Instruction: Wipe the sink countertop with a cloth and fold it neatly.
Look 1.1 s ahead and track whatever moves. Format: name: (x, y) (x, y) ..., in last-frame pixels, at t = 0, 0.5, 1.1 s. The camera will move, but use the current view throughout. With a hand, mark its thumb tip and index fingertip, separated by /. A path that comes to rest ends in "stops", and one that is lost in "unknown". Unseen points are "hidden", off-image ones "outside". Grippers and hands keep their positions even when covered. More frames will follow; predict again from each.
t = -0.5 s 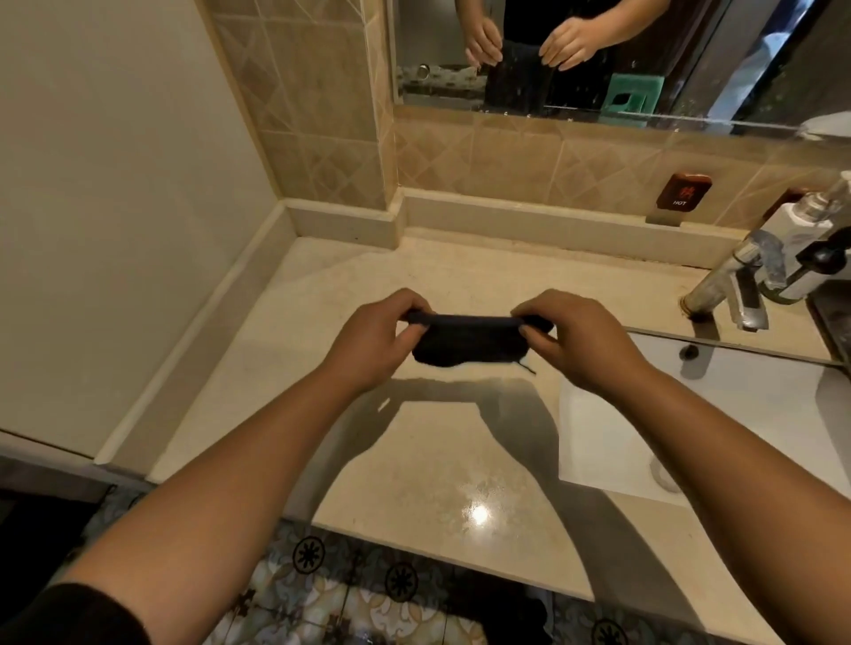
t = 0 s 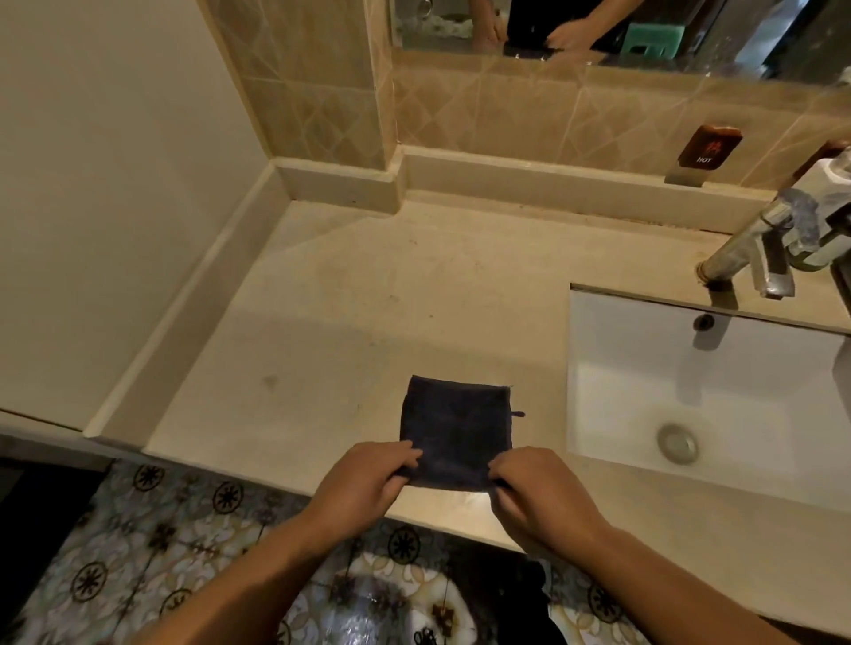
dark navy cloth: (456, 432) (456, 412) (457, 421)
left hand: (404, 479)/(419, 457) (410, 389)/(416, 380) (451, 435)/(444, 384)
right hand: (495, 488)/(494, 497) (496, 393)/(496, 384) (453, 452)/(463, 395)

